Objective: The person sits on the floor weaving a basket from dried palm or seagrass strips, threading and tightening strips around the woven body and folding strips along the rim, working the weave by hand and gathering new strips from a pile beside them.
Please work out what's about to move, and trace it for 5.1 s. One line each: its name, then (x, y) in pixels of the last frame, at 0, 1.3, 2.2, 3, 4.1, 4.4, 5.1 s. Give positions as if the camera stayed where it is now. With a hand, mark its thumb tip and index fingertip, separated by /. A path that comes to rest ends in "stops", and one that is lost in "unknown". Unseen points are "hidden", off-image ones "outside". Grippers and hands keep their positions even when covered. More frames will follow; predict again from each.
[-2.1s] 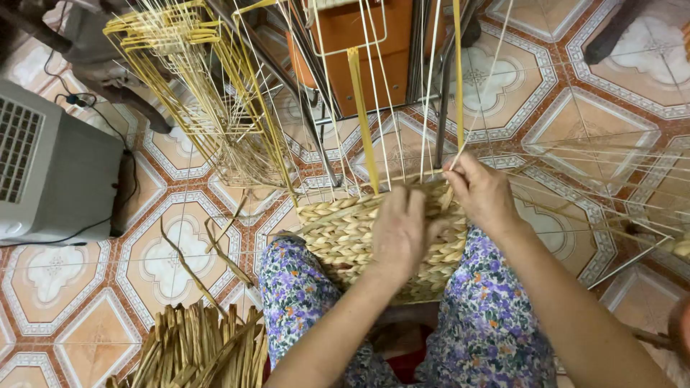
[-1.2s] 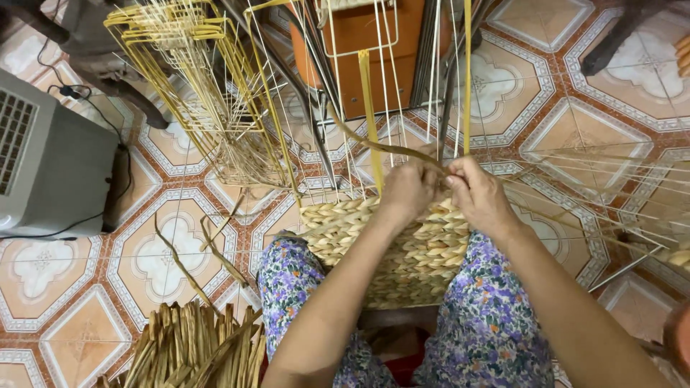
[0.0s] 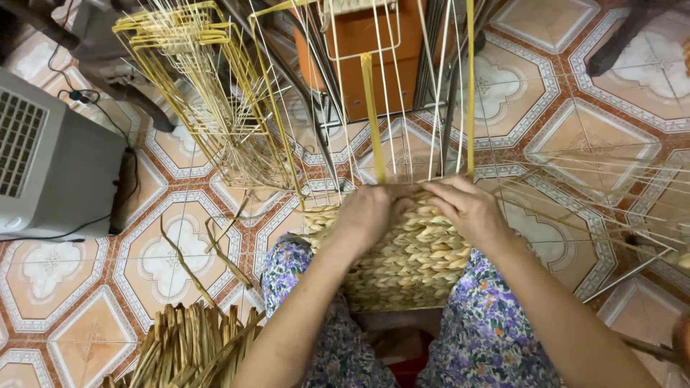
left hand: (409, 201)/(407, 191) (412, 195)/(409, 175) (395, 208)/(408, 201) (421, 209)/(423, 202) (393, 204)/(391, 195) (386, 206)/(371, 201) (373, 243)/(381, 253)
right hand: (428, 203)/(426, 185) (429, 192)/(427, 182) (432, 193)/(426, 181) (427, 183)/(423, 181) (410, 200)/(406, 185) (408, 190)/(408, 187) (413, 230)/(414, 221)

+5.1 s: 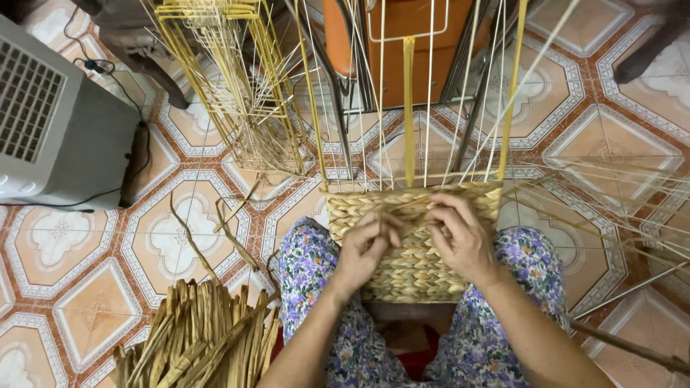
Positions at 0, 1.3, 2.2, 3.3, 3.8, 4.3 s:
dried seagrass strip: hidden (248, 334) (339, 251) (428, 249) (436, 235) (439, 231)
left hand: (389, 235)/(397, 246) (223, 335)/(222, 330) (244, 310)/(250, 307) (434, 193)/(427, 193) (438, 189)/(438, 181) (439, 192)/(433, 178)
right hand: (429, 225)/(432, 216) (449, 226)/(439, 206) (386, 262)/(369, 239) (447, 177)/(451, 171) (459, 204)/(463, 199) (446, 174)/(450, 171)

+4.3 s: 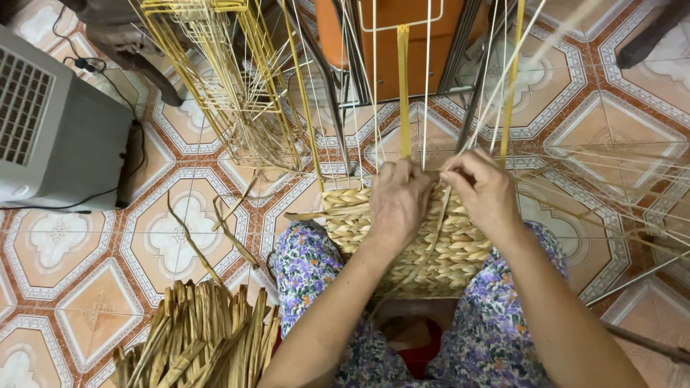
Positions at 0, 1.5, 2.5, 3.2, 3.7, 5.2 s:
dried seagrass strip: (437, 232) (393, 172) (357, 191) (350, 154) (349, 181) (351, 201)
left hand: (436, 192)/(429, 178) (398, 171)/(412, 170) (401, 196)/(400, 169) (404, 203)/(403, 193) (404, 184)/(401, 175) (413, 190)/(407, 181)
right hand: (442, 174)/(446, 171) (429, 174)/(428, 168) (422, 179)/(418, 168) (417, 183)/(421, 175) (432, 198)/(421, 179) (439, 177)/(429, 179)

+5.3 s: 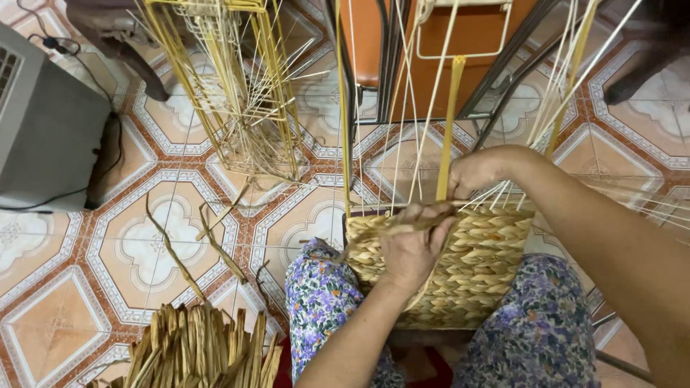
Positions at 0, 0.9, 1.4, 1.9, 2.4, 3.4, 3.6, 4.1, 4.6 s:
woven basket on wire frame: (438, 265) (437, 266) (437, 268) (439, 266) (430, 269) (437, 268) (435, 268) (443, 279) (443, 272)
dried seagrass strip: (394, 226) (386, 252) (394, 245) (401, 273) (368, 281) (357, 224) (353, 222) (405, 176) (370, 184)
left hand: (453, 219)/(447, 209) (427, 222)/(428, 213) (429, 215)/(423, 212) (347, 355)/(349, 345) (233, 340)/(247, 344) (432, 226)/(428, 217) (409, 220)/(409, 204) (450, 249)/(439, 235) (414, 212)/(423, 221)
right hand: (458, 202)/(448, 203) (477, 146)/(488, 146) (435, 203)/(426, 205) (439, 200)/(429, 198) (470, 205)/(467, 196) (466, 187)/(466, 186) (481, 198)/(476, 192) (432, 207)/(433, 203) (434, 202)/(433, 202)

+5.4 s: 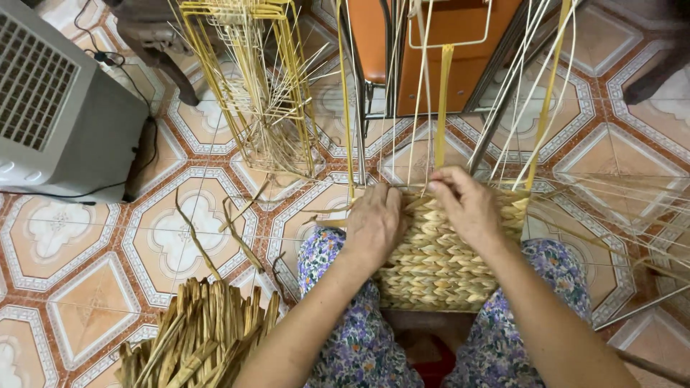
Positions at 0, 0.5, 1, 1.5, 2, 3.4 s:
dried seagrass strip: (361, 210) (344, 155) (388, 145) (339, 169) (351, 203) (345, 213)
left hand: (400, 208)/(394, 201) (405, 207)/(394, 200) (411, 175)/(422, 164) (314, 160)/(342, 131) (405, 225)/(388, 199) (382, 205)/(376, 191)
right hand: (438, 183)/(438, 180) (412, 191)/(413, 189) (422, 186)/(424, 181) (414, 185)/(412, 183) (413, 188)/(417, 181) (398, 197)/(397, 192)

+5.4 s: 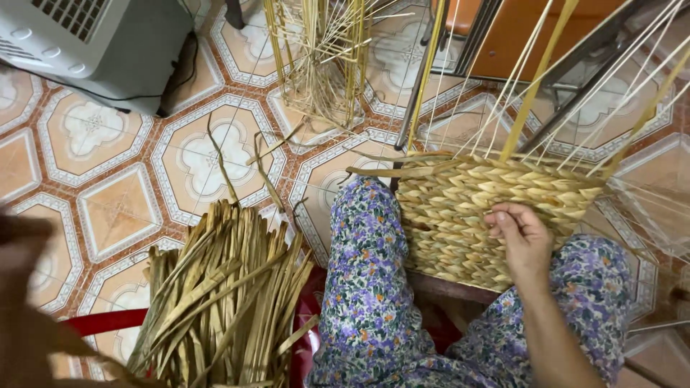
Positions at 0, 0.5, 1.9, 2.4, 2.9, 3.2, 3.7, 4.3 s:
woven basket on wire frame: (485, 221) (489, 219) (482, 208) stops
long dried seagrass strip: (92, 354) (438, 151) (320, 181) (353, 156) (316, 179) (321, 194) (316, 183) (311, 169)
left hand: (122, 297)/(114, 290) (438, 154)/(441, 144) (427, 163)/(427, 152) (375, 131)/(369, 123) (435, 118)/(437, 112) (396, 110)/(422, 118) (406, 157)/(396, 142) (400, 140)/(392, 129)
right hand: (502, 213)/(496, 206) (464, 158)/(468, 148) (460, 131)/(460, 132) (425, 153)/(429, 146) (441, 143)/(444, 140) (439, 138)/(438, 136) (433, 137)/(436, 134) (416, 148)/(420, 141)

